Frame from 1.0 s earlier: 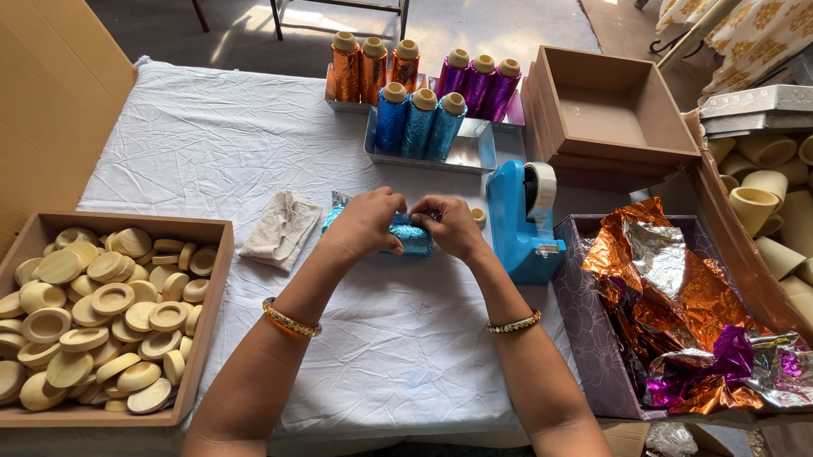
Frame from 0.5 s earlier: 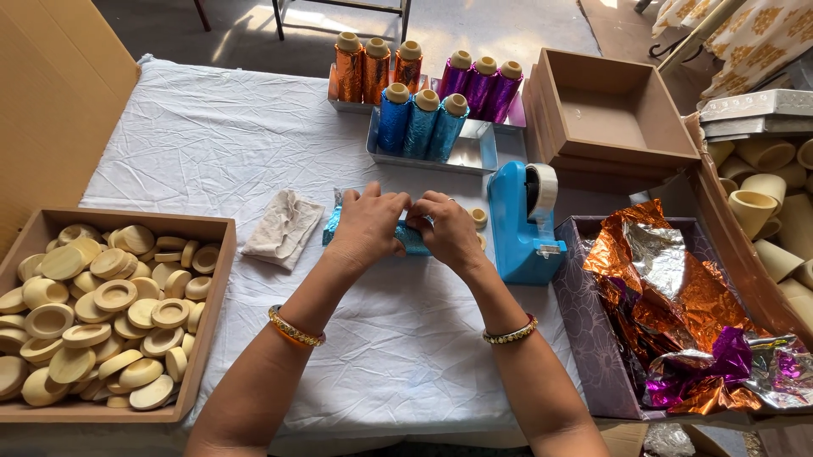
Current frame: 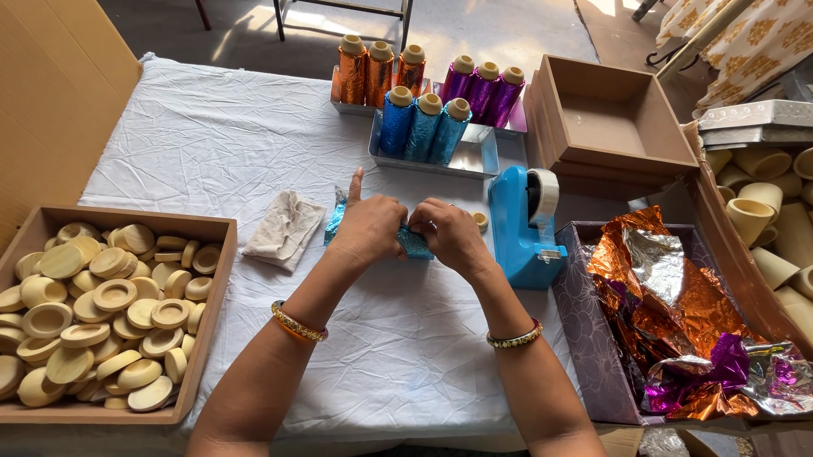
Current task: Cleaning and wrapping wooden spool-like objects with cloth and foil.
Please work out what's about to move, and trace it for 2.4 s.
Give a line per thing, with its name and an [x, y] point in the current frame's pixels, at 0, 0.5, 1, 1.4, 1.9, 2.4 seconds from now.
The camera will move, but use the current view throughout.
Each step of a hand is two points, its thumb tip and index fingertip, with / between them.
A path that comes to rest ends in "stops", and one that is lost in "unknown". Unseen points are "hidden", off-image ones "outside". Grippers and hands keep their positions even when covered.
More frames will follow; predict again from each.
left hand: [401, 262]/[396, 230] [369, 215]/[376, 185] [357, 211]/[356, 177] [319, 203]/[332, 204] [367, 254]/[382, 215] [367, 244]/[370, 229]
right hand: [420, 224]/[416, 225] [409, 251]/[410, 234] stops

